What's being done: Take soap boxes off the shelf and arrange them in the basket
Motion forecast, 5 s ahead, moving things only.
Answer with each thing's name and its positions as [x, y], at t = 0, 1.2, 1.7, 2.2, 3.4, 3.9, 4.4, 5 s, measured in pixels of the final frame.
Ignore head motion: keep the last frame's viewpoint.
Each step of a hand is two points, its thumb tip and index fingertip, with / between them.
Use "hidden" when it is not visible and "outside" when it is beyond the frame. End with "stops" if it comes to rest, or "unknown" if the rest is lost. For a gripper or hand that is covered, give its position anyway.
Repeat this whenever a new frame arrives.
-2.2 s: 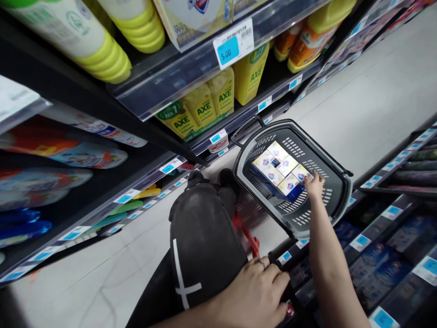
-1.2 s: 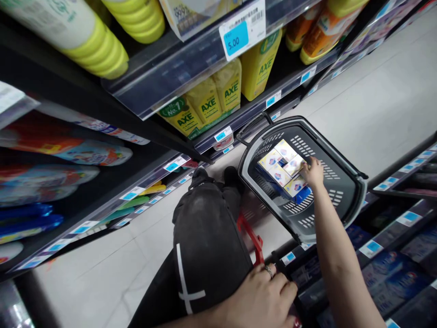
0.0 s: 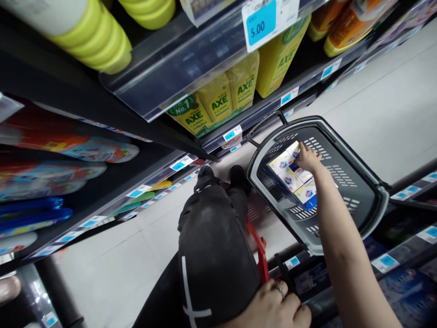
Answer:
white and yellow soap box: hidden hidden hidden outside outside outside outside [340, 258]
right hand: [293, 160]/[300, 142] [325, 160]/[336, 151] unknown

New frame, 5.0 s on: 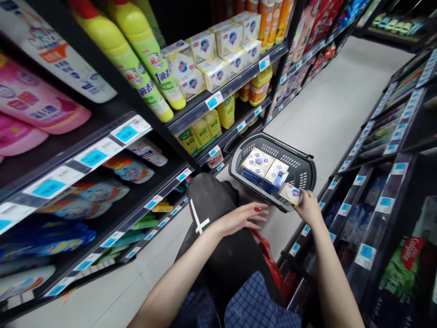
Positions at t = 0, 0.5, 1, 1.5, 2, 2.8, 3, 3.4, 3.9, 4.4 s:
white and yellow soap box: [291, 193] [280, 184] stops
left hand: [262, 210]/[269, 207] [265, 196]/[272, 202] [266, 195]/[272, 201] [267, 195]/[272, 201] [266, 195]/[272, 201] stops
right hand: [294, 203]/[296, 190] [283, 193]/[284, 184] [282, 192]/[284, 181] [282, 191]/[283, 180] [280, 191]/[282, 180] [281, 175]/[285, 165] [281, 171]/[284, 161] [258, 160]/[260, 151] [259, 159]/[260, 153] [250, 158]/[245, 157]

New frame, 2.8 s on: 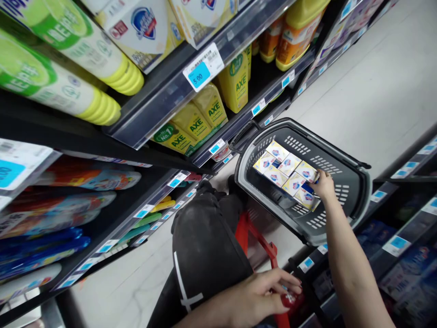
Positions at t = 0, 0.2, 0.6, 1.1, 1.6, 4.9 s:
white and yellow soap box: [203, 16] [203, 16] [203, 16] [203, 16] [203, 16] outside
left hand: [301, 307]/[304, 290] [301, 307]/[304, 289] [296, 301]/[302, 284] [295, 307]/[304, 284] [296, 303]/[302, 285] [271, 281]/[297, 315]
right hand: [309, 184]/[316, 170] [309, 179]/[316, 164] [278, 161]/[282, 147] [280, 160]/[283, 149] [267, 160]/[260, 155] unknown

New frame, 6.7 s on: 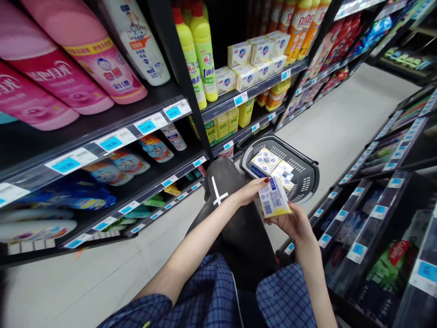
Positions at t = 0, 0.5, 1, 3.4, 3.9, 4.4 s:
white and yellow soap box: [274, 198] [276, 194] [277, 215] [295, 180] stops
left hand: [271, 179]/[275, 185] [273, 179]/[274, 185] [264, 218]/[282, 199] unknown
right hand: [286, 201]/[272, 199] [289, 192]/[276, 201] [282, 206]/[262, 215] [294, 181]/[297, 180] stops

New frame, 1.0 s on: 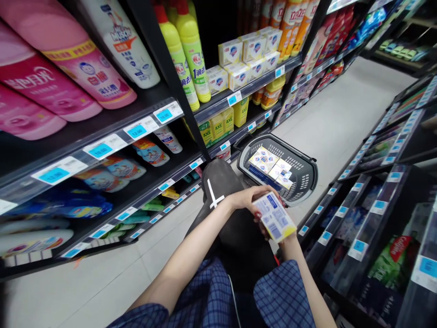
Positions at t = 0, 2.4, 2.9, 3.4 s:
white and yellow soap box: [274, 217] [293, 178] stops
right hand: [279, 206]/[260, 216] [293, 179]/[296, 178] stops

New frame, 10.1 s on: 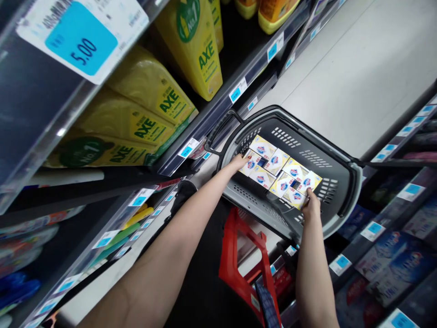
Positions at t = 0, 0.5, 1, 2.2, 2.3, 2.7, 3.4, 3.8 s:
white and yellow soap box: [311, 183] [311, 184] [311, 183] [311, 184] [311, 183] [311, 183] [316, 191] [316, 191]
right hand: [306, 188]/[305, 189] [306, 189]/[305, 188] [306, 188]/[306, 188] [317, 188]/[307, 186] [321, 191]/[307, 188] [322, 189]/[304, 186] [288, 219]/[286, 214] [160, 253]/[163, 200]

